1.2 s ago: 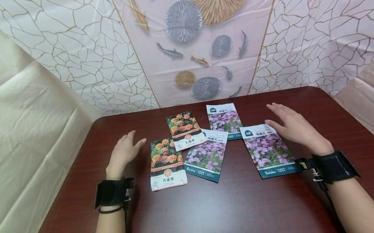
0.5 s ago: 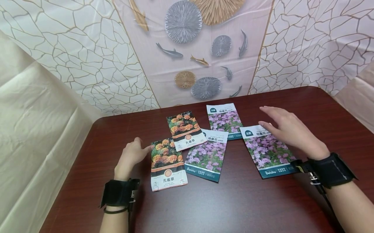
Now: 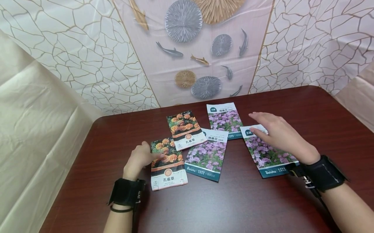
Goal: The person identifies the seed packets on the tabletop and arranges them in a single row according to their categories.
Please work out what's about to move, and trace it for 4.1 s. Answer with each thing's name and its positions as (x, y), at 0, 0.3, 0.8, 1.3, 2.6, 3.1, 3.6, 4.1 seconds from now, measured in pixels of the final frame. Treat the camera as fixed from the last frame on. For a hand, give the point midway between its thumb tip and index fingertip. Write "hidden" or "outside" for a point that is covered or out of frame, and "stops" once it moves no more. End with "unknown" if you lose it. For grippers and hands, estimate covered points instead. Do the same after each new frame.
orange marigold seed packet: (168, 163) (168, 163) (168, 163) (168, 163) (157, 161) (145, 154) (137, 154) (125, 158)
left hand: (158, 150) (161, 152) (162, 154) (160, 155) (147, 156) (136, 150) (126, 154) (115, 158)
right hand: (253, 124) (243, 132) (227, 156) (228, 157) (230, 154) (235, 149) (236, 149) (241, 144)

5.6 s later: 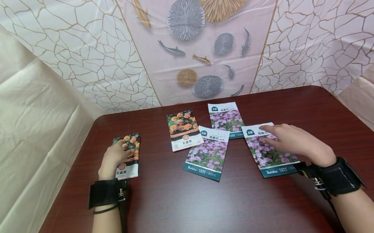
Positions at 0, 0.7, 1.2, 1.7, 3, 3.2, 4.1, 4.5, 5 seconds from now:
left hand: (132, 146) (137, 150) (135, 147) (148, 139) (176, 141) stops
right hand: (263, 135) (254, 143) (250, 147) (246, 148) (239, 155) stops

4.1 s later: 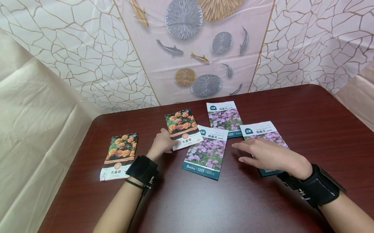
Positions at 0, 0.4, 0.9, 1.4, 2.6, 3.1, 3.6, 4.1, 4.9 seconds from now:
orange marigold seed packet: (183, 129) (183, 129) (182, 129) (181, 127) (161, 143) (156, 148) stops
left hand: (177, 137) (177, 138) (175, 139) (173, 138) (152, 153) (147, 160) (144, 162) (144, 162) (164, 161)
right hand: (239, 152) (238, 154) (238, 154) (239, 152) (250, 140) stops

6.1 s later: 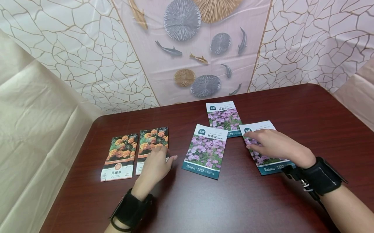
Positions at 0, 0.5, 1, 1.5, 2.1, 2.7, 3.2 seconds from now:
purple flower seed packet: (206, 151) (206, 151) (206, 151) (207, 151) (205, 151) (205, 151) (199, 146)
left hand: (177, 154) (189, 155) (192, 153) (192, 154) (191, 160) (192, 161) (187, 156)
right hand: (248, 142) (241, 147) (228, 164) (228, 168) (229, 169) (229, 169) (228, 161)

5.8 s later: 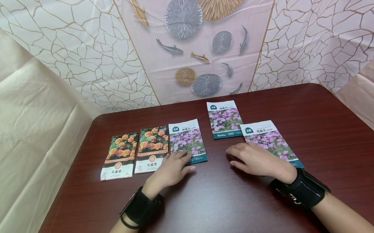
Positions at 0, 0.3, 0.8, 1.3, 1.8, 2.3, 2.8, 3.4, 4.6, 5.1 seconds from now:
purple flower seed packet: (224, 119) (224, 119) (224, 119) (224, 119) (224, 119) (224, 119) (224, 119) (225, 119) (222, 120) (221, 126)
left hand: (197, 159) (200, 162) (198, 164) (201, 160) (208, 152) (214, 140) (225, 143) (229, 149) (225, 153) (220, 160)

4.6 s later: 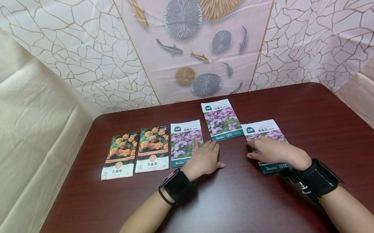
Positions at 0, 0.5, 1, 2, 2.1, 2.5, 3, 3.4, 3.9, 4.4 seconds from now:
purple flower seed packet: (221, 120) (221, 126) (220, 131) (222, 135) (222, 135) (222, 137) stops
left hand: (225, 153) (220, 160) (220, 166) (221, 173) unknown
right hand: (249, 150) (250, 149) (243, 151) (244, 164) (245, 165) (245, 167) (247, 152) (267, 136) (282, 141) (282, 146)

